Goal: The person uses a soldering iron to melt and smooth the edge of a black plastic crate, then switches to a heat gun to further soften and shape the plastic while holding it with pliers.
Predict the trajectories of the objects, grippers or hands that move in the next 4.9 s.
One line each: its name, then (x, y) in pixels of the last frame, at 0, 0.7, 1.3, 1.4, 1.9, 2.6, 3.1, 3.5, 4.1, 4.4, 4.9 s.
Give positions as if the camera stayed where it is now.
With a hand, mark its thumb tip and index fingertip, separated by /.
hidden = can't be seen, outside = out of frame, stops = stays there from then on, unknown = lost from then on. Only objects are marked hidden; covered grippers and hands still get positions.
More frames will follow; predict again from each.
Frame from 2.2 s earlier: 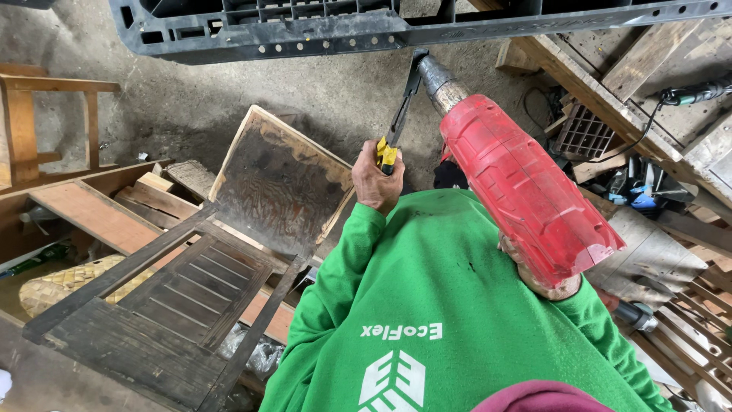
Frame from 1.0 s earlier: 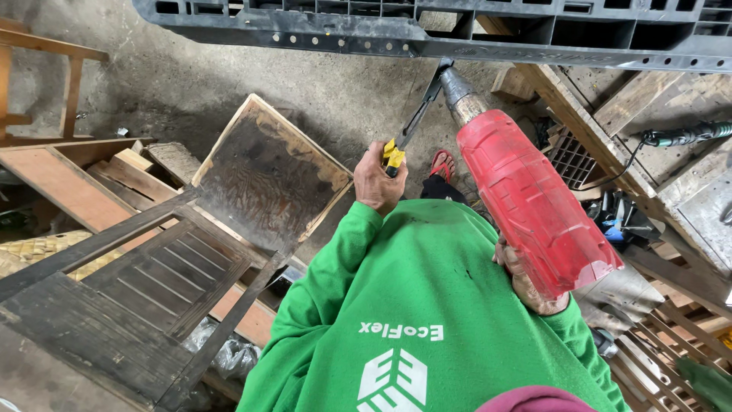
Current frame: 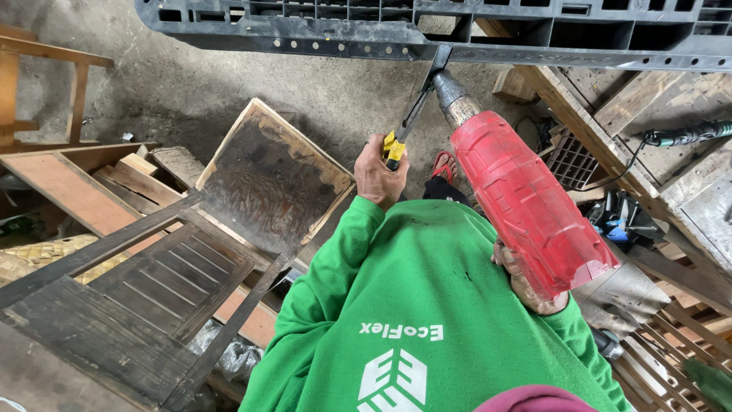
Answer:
red heat gun: (525, 197) (525, 194) (523, 196) (523, 195) (521, 201) (527, 208) (536, 197) (540, 193) (545, 188) (537, 194) (543, 193)
small black plastic strip: (438, 64) (437, 65) (436, 65) (437, 64) (441, 64) (453, 69) (449, 63) (444, 61) (442, 64) (445, 53) (442, 57)
right hand: (505, 251)/(503, 220) (504, 248)/(504, 218) (503, 249)/(500, 219) (503, 249)/(501, 220) (500, 253)/(496, 228) (503, 259)/(497, 232) (515, 256)/(507, 226) (519, 252)/(510, 219) stops

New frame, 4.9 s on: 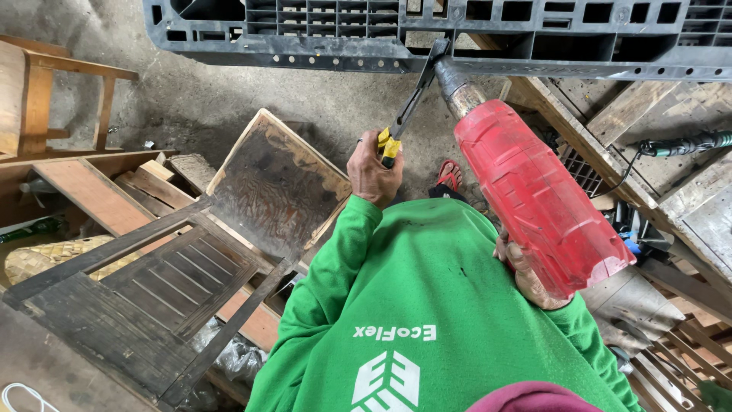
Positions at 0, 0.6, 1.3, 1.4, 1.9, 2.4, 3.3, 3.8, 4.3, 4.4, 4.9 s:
red heat gun: (534, 189) (535, 185) (539, 186) (539, 187) (539, 190) (536, 195) (525, 200) (524, 201) (531, 199) (533, 197) (539, 195)
small black plastic strip: (433, 59) (428, 63) (430, 69) (430, 69) (434, 71) (436, 74) (436, 55) (441, 55) (445, 57) (445, 57) (444, 63)

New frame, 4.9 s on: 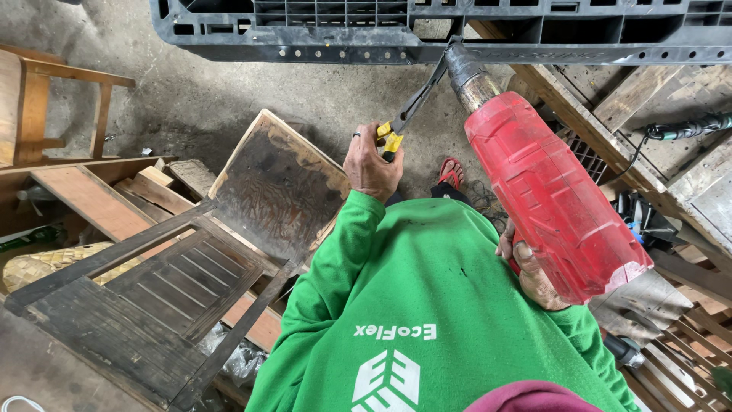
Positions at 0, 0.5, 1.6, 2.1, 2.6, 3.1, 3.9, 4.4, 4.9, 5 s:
red heat gun: (547, 187) (551, 186) (540, 190) (545, 187) (551, 183) (553, 182) (538, 187) (552, 173) (564, 167) (564, 166)
small black plastic strip: (447, 55) (445, 60) (452, 41) (450, 41) (449, 48) (448, 49) (438, 39) (437, 40) (439, 50) (443, 49)
left hand: (401, 147)/(381, 126) (401, 148)/(380, 127) (402, 139)/(382, 119) (402, 140)/(382, 121) (402, 141)/(382, 121) (402, 141)/(383, 121) (403, 135)/(387, 120) (408, 135)/(392, 122) (416, 147)/(394, 133) (420, 150)/(396, 133)
right hand: (520, 249)/(515, 211) (523, 250)/(516, 207) (515, 254)/(506, 216) (519, 250)/(514, 211) (524, 250)/(515, 207) (527, 249)/(516, 211) (515, 251)/(511, 208) (529, 243)/(521, 199) (541, 238)/(523, 208) (545, 237)/(525, 209)

